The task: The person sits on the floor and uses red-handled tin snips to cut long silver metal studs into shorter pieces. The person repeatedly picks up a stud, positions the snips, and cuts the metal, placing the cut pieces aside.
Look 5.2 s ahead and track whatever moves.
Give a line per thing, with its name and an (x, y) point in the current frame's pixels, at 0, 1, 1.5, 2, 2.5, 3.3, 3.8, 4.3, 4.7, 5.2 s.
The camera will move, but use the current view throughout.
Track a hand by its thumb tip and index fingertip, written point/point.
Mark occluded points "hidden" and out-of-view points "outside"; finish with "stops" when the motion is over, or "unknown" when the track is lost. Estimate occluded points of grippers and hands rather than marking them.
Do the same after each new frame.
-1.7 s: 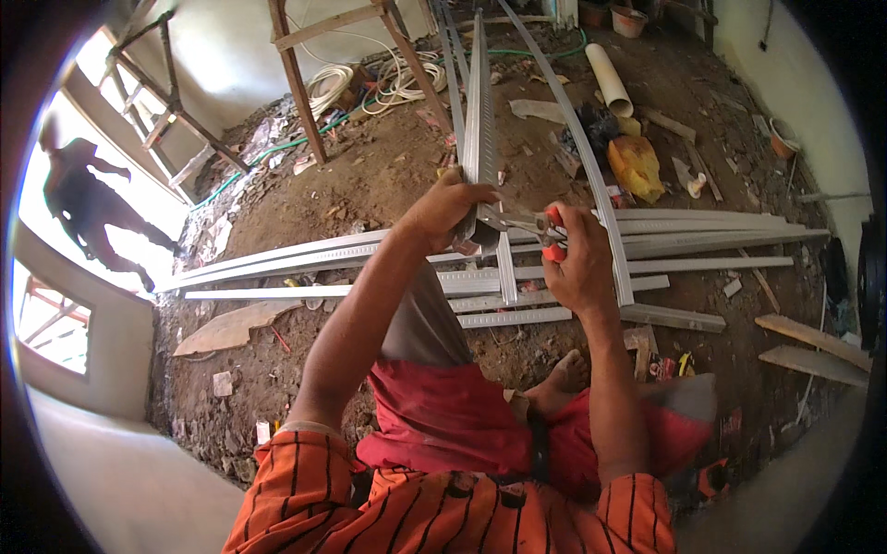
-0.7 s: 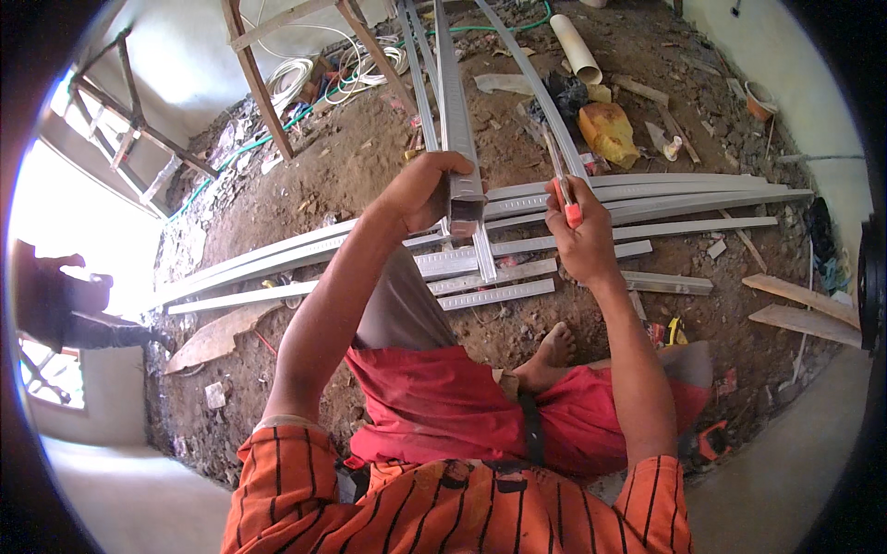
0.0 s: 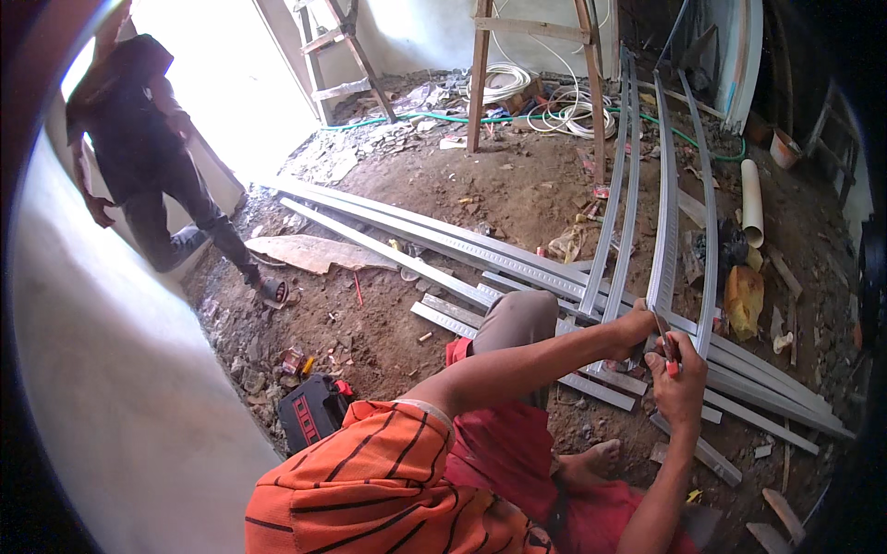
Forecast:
red-handled tin snips: (667, 349) (697, 356) (705, 368) (731, 392) (802, 405) (797, 387) (747, 380) (729, 369) (722, 361) (716, 357)
long silver metal stud: (668, 194) (680, 221) (692, 220) (688, 233) (647, 194) stops
long silver metal stud: (710, 197) (710, 197) (710, 197) (710, 197) (710, 197) (730, 241) (687, 197) (671, 188) (663, 182) (660, 182)
left hand: (668, 324)/(671, 324) (621, 356)/(616, 356) (635, 363)/(627, 367) (650, 307)/(641, 281) (695, 403)/(684, 401) (675, 340)/(673, 342) (678, 289)/(681, 302) (671, 279)/(677, 297) (664, 272)/(674, 291) (663, 272)/(674, 292)
right hand: (653, 358)/(666, 341) (672, 374)/(696, 358) (685, 381)/(706, 368) (718, 379)/(730, 375) (788, 414)/(795, 403) (780, 403)/(793, 384) (744, 391)/(742, 378) (719, 378)/(719, 363) (710, 368)/(709, 358) (703, 365)/(703, 352)

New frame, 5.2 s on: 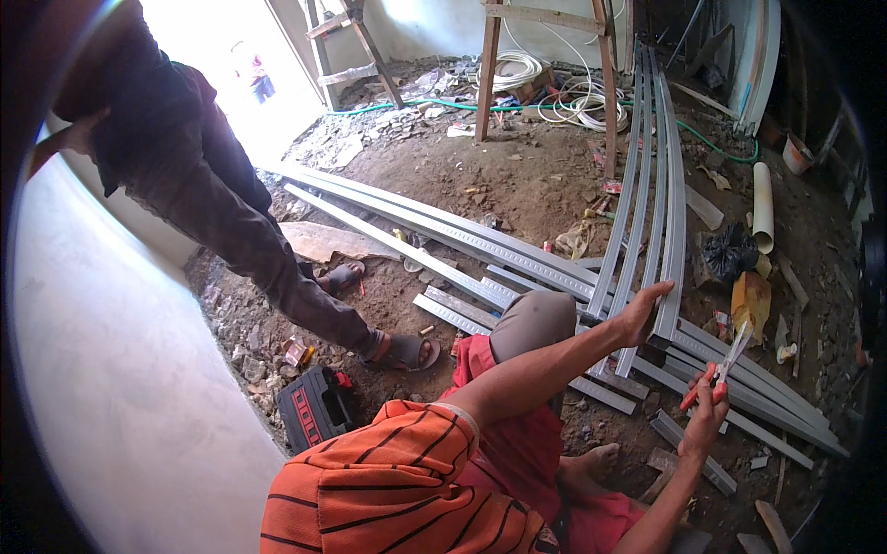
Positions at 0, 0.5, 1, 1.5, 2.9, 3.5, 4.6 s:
red-handled tin snips: (719, 373) (718, 372) (717, 371) (713, 370) (638, 410) (635, 410) (628, 425)
long silver metal stud: (676, 191) (676, 192) (676, 193) (676, 192) (683, 230) (685, 240) (681, 268)
left hand: (671, 281)/(681, 301) (671, 281)/(681, 301) (671, 283)/(682, 301) (671, 285)/(681, 302) (661, 296)/(674, 322) (659, 301)/(667, 330) (660, 310)/(672, 341)
right hand: (705, 381)/(706, 366) (704, 380)/(705, 364) (704, 377)/(704, 363) (699, 377)/(701, 363) (621, 416)/(618, 415) (620, 418)/(620, 416) (610, 432)/(608, 433)

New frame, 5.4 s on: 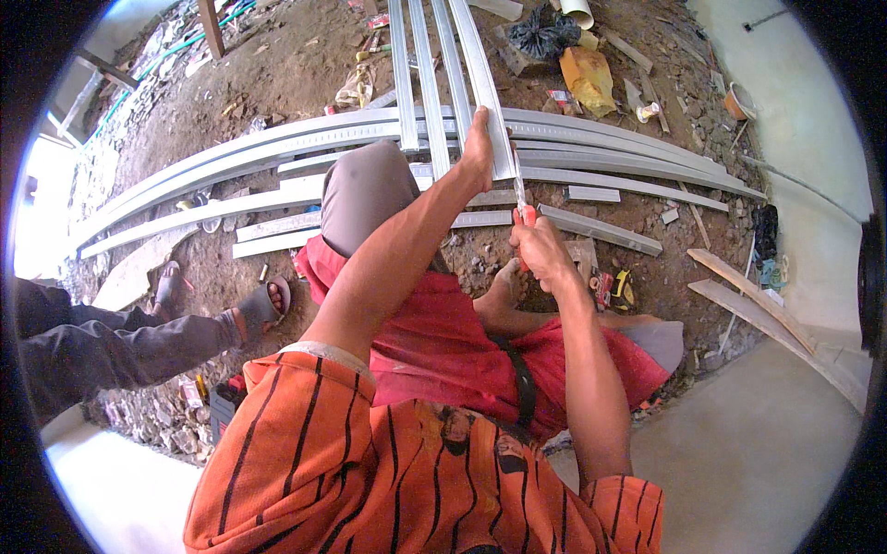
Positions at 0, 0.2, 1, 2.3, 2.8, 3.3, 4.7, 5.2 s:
red-handled tin snips: (521, 202) (522, 200) (526, 205) (517, 199) (518, 194) (517, 206) (511, 194) (500, 178)
long silver metal stud: (477, 66) (479, 68) (480, 73) (482, 80) (485, 79) (486, 74) (458, 36) outside
left hand: (484, 109)/(517, 129) (486, 109)/(518, 130) (483, 109)/(513, 128) (481, 105)/(516, 128) (483, 104)/(518, 121) (494, 93)/(521, 117) (492, 104)/(507, 129) (488, 105)/(510, 114)
right hand: (512, 233)/(519, 243) (518, 235)/(524, 245) (524, 228)/(523, 244) (507, 225)/(497, 216) (508, 220)/(497, 211) (511, 235)/(513, 238) (500, 204)/(502, 227) (491, 184)/(476, 213)

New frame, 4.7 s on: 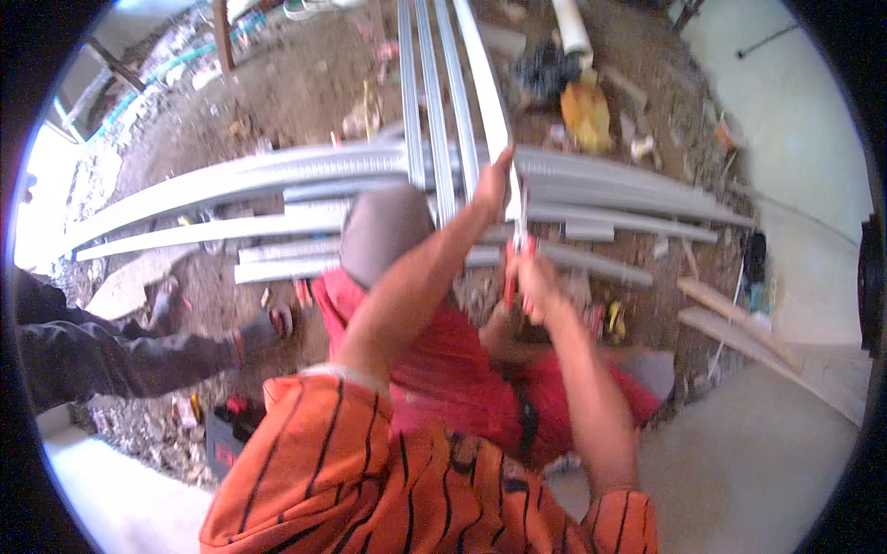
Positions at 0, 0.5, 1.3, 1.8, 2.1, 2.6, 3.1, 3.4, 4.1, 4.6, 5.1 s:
red-handled tin snips: (521, 238) (511, 222) (521, 250) (523, 264) (533, 282) (529, 268) (531, 252) (528, 254) (525, 252) (526, 250) (521, 275)
long silver metal stud: (482, 80) (474, 18) (501, 110) (502, 112) (506, 115) (501, 116) (500, 116) (499, 120) (498, 116) (495, 106) (496, 72)
left hand: (508, 149)/(520, 174) (504, 151)/(523, 160) (493, 157)/(524, 177) (517, 163)/(518, 172) (515, 165)/(530, 178) (495, 146)/(522, 172) (493, 145)/(525, 171) (489, 143)/(526, 166) (491, 144)/(524, 168) (490, 147)/(523, 169) (500, 157)/(525, 173)
right hand: (511, 247)/(511, 268) (502, 227)/(486, 254) (511, 269)/(512, 279) (512, 285)/(513, 295) (522, 306)/(524, 312) (518, 290)/(522, 298) (522, 280)/(519, 284) (519, 282)/(510, 281) (512, 281)/(500, 266) (514, 278)/(503, 266) (510, 298)/(504, 293)

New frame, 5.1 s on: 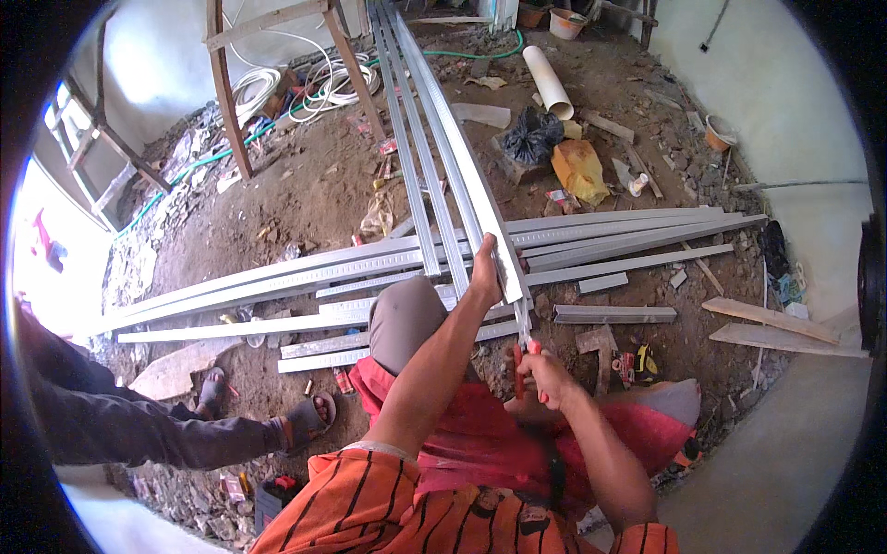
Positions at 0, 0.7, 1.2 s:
red-handled tin snips: (527, 341) (526, 328) (525, 321)
long silver metal stud: (464, 155) (470, 187) (474, 198)

